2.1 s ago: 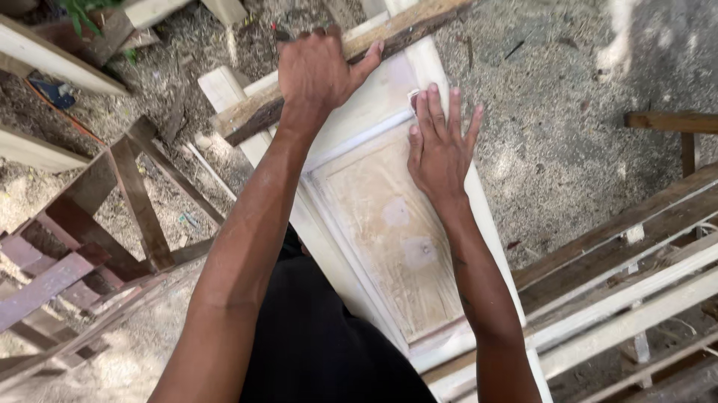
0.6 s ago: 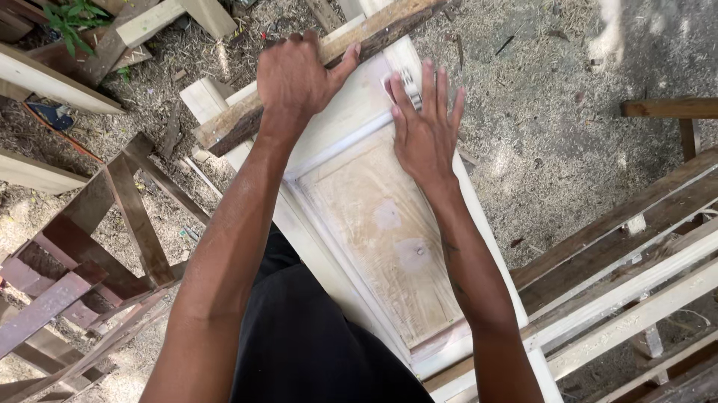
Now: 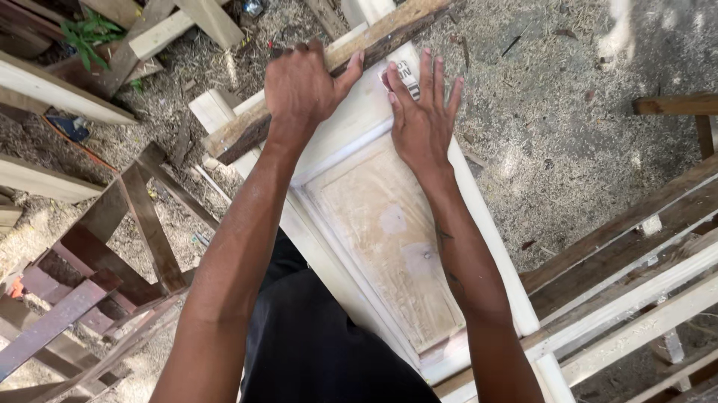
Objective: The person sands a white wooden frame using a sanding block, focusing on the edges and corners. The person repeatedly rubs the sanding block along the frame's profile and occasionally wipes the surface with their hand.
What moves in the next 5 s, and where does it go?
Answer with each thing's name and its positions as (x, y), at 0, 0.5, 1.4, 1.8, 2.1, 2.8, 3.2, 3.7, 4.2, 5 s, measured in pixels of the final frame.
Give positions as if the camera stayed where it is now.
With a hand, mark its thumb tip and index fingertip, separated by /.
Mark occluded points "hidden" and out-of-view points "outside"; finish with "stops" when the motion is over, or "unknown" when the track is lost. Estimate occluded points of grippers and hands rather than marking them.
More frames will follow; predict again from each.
folded reddish sandpaper with printed white backing: (405, 81) (402, 67) (413, 100) (410, 81) (411, 87) (422, 116) (422, 115) (418, 101) (420, 108) (429, 120)
left hand: (361, 55)/(314, 63) (359, 48)/(311, 62) (356, 58)/(312, 67) (359, 54)/(310, 63) (358, 58)/(312, 68) (352, 58)/(307, 67) (350, 60)/(309, 64) (350, 49)/(307, 53) (351, 48)/(308, 48) (349, 50)/(313, 71)
right hand: (393, 93)/(389, 65) (395, 91)/(393, 66) (402, 98)/(413, 77) (393, 72)/(407, 72) (393, 76)/(410, 87) (405, 106)/(421, 118) (404, 104)/(420, 117) (403, 95)/(417, 109) (402, 96)/(418, 110) (417, 111)/(431, 119)

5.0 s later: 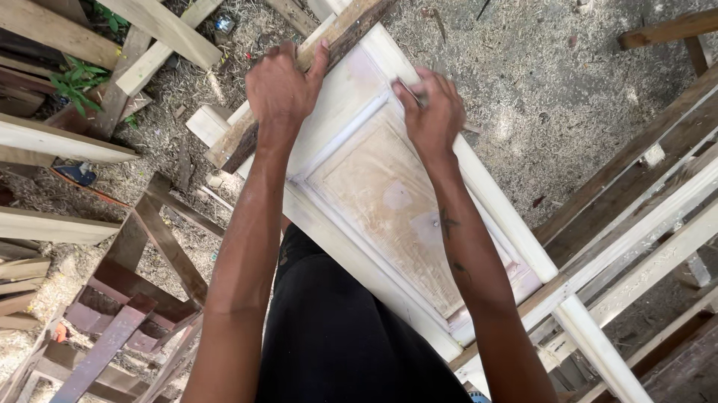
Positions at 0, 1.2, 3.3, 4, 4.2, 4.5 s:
folded reddish sandpaper with printed white backing: (412, 95) (446, 144) (459, 176) (406, 112) (426, 138) (392, 141)
left hand: (324, 45)/(295, 72) (323, 49)/(291, 65) (313, 66)/(291, 87) (332, 54)/(298, 82) (331, 50)/(297, 78) (329, 48)/(297, 55)
right hand: (399, 89)/(413, 93) (430, 133)/(443, 139) (445, 165)/(459, 172) (391, 111)/(410, 124) (411, 132)/(427, 143) (401, 127)/(398, 129)

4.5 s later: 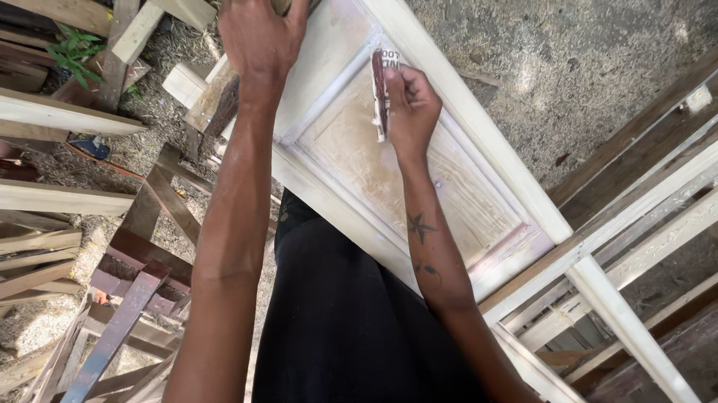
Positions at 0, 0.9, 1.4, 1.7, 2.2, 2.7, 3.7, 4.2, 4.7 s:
folded reddish sandpaper with printed white backing: (383, 92) (366, 185) (381, 96) (357, 72) (366, 62) (361, 101) (359, 71) (360, 57) (365, 60)
left hand: outside (360, 173)/(367, 180) outside unknown
right hand: (391, 74)/(389, 78) (366, 207)/(371, 174) (359, 107)/(382, 84) (341, 78)/(371, 63) (343, 79)/(373, 58) (368, 113)/(368, 86) (343, 80)/(376, 66) (342, 69)/(377, 61) (353, 75)/(371, 62)

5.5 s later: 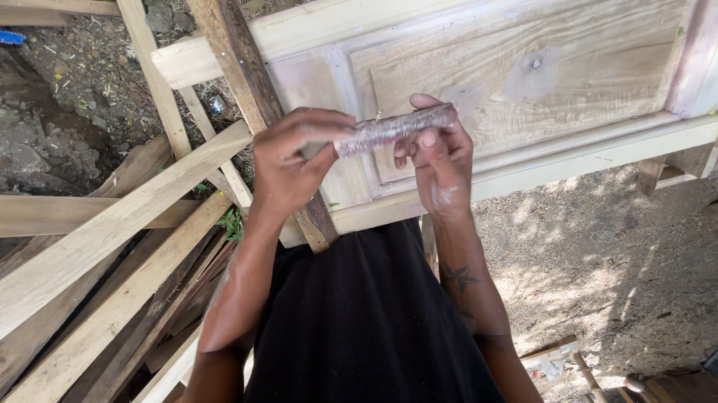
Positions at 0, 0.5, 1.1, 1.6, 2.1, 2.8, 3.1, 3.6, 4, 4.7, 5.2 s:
folded reddish sandpaper with printed white backing: (395, 130) (415, 126) (340, 59) (334, 65) (332, 55) (340, 52) (357, 56) (352, 58) (335, 54) (335, 64) (330, 58)
left hand: (353, 137)/(351, 134) (375, 177)/(368, 153) (244, 15)/outside (238, 10)/outside (232, 6)/outside (236, 9)/outside (236, 7)/outside (235, 5)/outside (235, 4)/outside (235, 11)/outside (240, 13)/outside
right hand: (428, 132)/(417, 96) (424, 109)/(419, 80) (337, 64)/(345, 43) (334, 74)/(334, 54) (340, 64)/(333, 40) (357, 68)/(334, 46) (363, 65)/(341, 49) (354, 67)/(335, 48) (347, 69)/(332, 43) (347, 81)/(333, 58) (340, 74)/(331, 54)

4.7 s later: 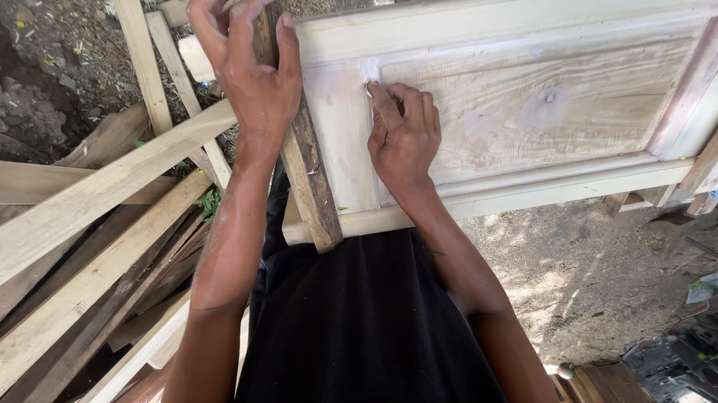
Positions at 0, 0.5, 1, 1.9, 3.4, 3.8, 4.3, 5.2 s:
folded reddish sandpaper with printed white backing: (372, 92) (369, 85) (367, 85) (369, 81) (389, 97) (385, 85) (386, 95) (386, 111)
left hand: (284, 30)/(272, 3) (287, 31)/(271, 9) (283, 33)/(266, 9) (284, 32)/(268, 6) (287, 34)/(280, 12) (285, 28)/(279, 4) (286, 24)/(279, 1) (288, 37)/(282, 16)
right hand: (380, 108)/(372, 87) (376, 101)/(371, 82) (372, 97)/(370, 78) (389, 83)/(375, 69) (387, 102)/(391, 90) (390, 101)/(394, 88) (389, 102)/(390, 87) (387, 113)/(388, 98)

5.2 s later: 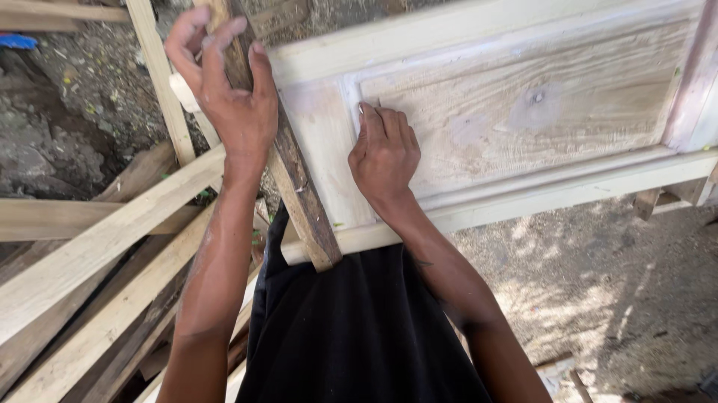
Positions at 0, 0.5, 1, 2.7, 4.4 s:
folded reddish sandpaper with printed white backing: (362, 110) (347, 101) (347, 87) (355, 206) (367, 64)
left hand: (255, 46)/(244, 26) (247, 44)/(238, 24) (248, 38)/(239, 16) (260, 57)/(240, 34) (494, 18)/outside
right hand: (364, 111)/(362, 96) (357, 111)/(352, 88) (362, 109)/(354, 80) (350, 221)/(367, 198) (332, 50)/(367, 84)

